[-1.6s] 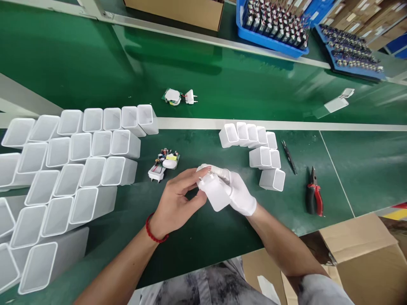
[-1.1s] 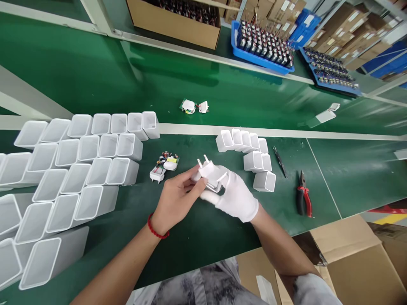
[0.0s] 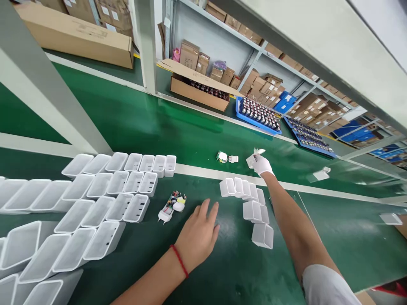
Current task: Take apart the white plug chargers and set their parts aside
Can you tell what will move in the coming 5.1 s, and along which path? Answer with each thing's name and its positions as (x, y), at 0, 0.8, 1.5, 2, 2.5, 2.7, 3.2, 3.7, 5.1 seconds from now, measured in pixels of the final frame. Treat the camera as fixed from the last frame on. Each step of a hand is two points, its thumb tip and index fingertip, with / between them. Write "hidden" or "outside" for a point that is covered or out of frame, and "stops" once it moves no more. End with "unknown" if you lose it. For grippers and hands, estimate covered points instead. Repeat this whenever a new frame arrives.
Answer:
white plug charger: (254, 159) (273, 173) stops
circuit board with white plug: (224, 157) (237, 174) (237, 236) (233, 238) (232, 235) (230, 235) (229, 235) (216, 229) (224, 227)
white charger shell: (227, 187) (212, 210) (207, 236) (209, 233) (210, 233) (209, 234) (210, 234) (207, 233) (218, 235)
left hand: (226, 224)/(229, 207) (228, 225)/(222, 199) (222, 246)/(221, 224) (222, 244)/(227, 222) (217, 239)/(227, 222) (216, 239)/(227, 223) (217, 239)/(228, 224) (226, 242)/(217, 217) (222, 235)/(227, 219)
right hand: (261, 160)/(265, 161) (242, 185)/(244, 163) (259, 235)/(241, 213) (237, 258)/(241, 230) (234, 249)/(235, 232) (234, 249)/(235, 233) (233, 247)/(233, 234) unknown

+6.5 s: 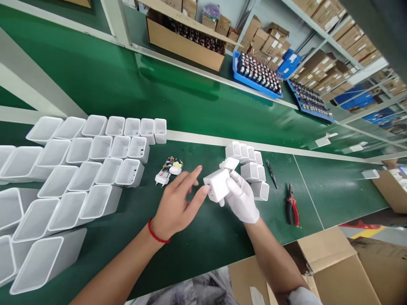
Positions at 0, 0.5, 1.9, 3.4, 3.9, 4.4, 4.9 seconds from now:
circuit board with white plug: (225, 172) (222, 154) (291, 135) stops
white charger shell: (218, 185) (224, 171) (292, 141) stops
circuit board with white plug: (170, 169) (170, 167) (258, 181) (215, 185) (211, 185) (211, 186) (211, 189)
white charger shell: (233, 150) (233, 150) (233, 150) (202, 183) (201, 184) (201, 186) (203, 188)
left hand: (212, 187)/(211, 169) (188, 175)/(184, 164) (242, 168)/(236, 145) (213, 192)/(220, 173) (211, 191)/(219, 173) (208, 193)/(219, 174) (210, 196)/(222, 177)
right hand: (236, 180)/(229, 169) (236, 156)/(223, 156) (264, 194)/(279, 170) (231, 194)/(230, 180) (227, 189)/(227, 181) stops

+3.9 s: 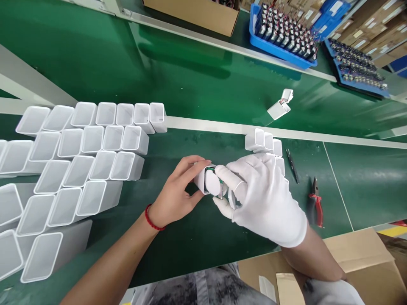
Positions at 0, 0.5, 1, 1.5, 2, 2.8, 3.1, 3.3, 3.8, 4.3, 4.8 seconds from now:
circuit board with white plug: (214, 182) (214, 184) (214, 188) (199, 182) (202, 182) (209, 188) (211, 189) (212, 189) (212, 174) (199, 171) (210, 177)
white charger shell: (203, 180) (204, 181) (206, 185) (201, 178) (204, 176) (208, 182) (210, 181) (211, 182) (209, 176) (199, 182) (212, 176)
left hand: (215, 188)/(224, 168) (212, 190)/(224, 169) (214, 193)/(227, 174) (222, 192)/(212, 167) (213, 184)/(217, 162) (216, 191)/(222, 173) (216, 193)/(223, 173) (217, 193)/(224, 173) (212, 179)/(218, 164) (189, 173)/(199, 159) (186, 169)/(198, 159)

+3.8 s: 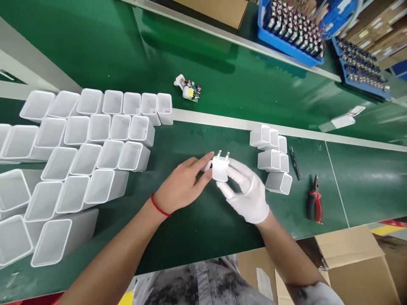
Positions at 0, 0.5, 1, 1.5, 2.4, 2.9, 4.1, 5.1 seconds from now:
circuit board with white plug: (220, 168) (212, 162) (227, 167) (216, 168) (221, 162) (217, 160) (253, 101) (330, 109)
white charger shell: (216, 169) (208, 174) (221, 169) (212, 167) (222, 177) (219, 178) (243, 100) (322, 116)
circuit board with white plug: (190, 90) (190, 90) (190, 90) (190, 90) (190, 90) (190, 90) (190, 90) (339, 95)
circuit board with white plug: hidden outside outside outside outside outside outside (213, 89)
left hand: (219, 172)/(224, 159) (195, 166)/(205, 153) (193, 162)/(204, 153) (193, 161)/(205, 151) (228, 195)/(226, 157) (228, 197)/(224, 158) (232, 140)/(221, 114) (226, 99)/(216, 81)
right hand: (231, 181)/(230, 165) (229, 181)/(225, 168) (234, 179)/(232, 167) (233, 179)/(234, 162) (244, 172)/(234, 160) (238, 174)/(228, 162) (258, 116)/(256, 102) (338, 97)/(338, 96)

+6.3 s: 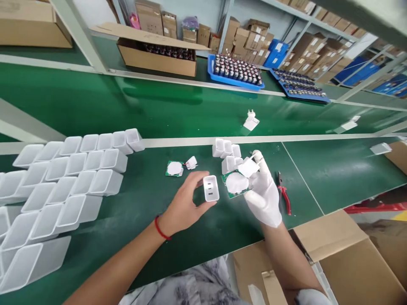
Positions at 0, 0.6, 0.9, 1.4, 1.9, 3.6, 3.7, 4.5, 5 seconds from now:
circuit board with white plug: (237, 182) (143, 182) (144, 184) (154, 185) (153, 188) (168, 193) (168, 193) (171, 196) (156, 195)
white charger shell: (211, 188) (167, 199) (172, 194) (176, 197) (177, 199) (176, 203) (176, 204) (179, 205) (175, 198)
left hand: (224, 201)/(221, 178) (187, 213)/(178, 193) (182, 200)/(178, 173) (189, 208)/(183, 181) (188, 210)/(186, 181) (187, 208)/(184, 184) (186, 208)/(184, 184) (187, 209)/(187, 185) (186, 211)/(179, 178)
right hand: (257, 194)/(265, 155) (198, 186)/(209, 153) (194, 192)/(211, 155) (187, 208)/(207, 159) (186, 208)/(199, 159) (190, 212)/(186, 175) unknown

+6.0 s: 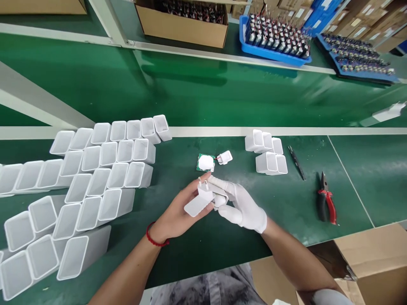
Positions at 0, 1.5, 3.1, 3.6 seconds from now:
circuit board with white plug: (209, 197) (210, 198) (276, 204) (243, 206)
white charger shell: (216, 194) (218, 196) (265, 203) (237, 201)
left hand: (223, 203)/(222, 178) (222, 205)/(225, 186) (214, 199)/(218, 211) (218, 199)/(223, 192)
right hand: (228, 212)/(213, 179) (224, 206)/(213, 187) (268, 215)/(266, 198) (262, 217)/(263, 203)

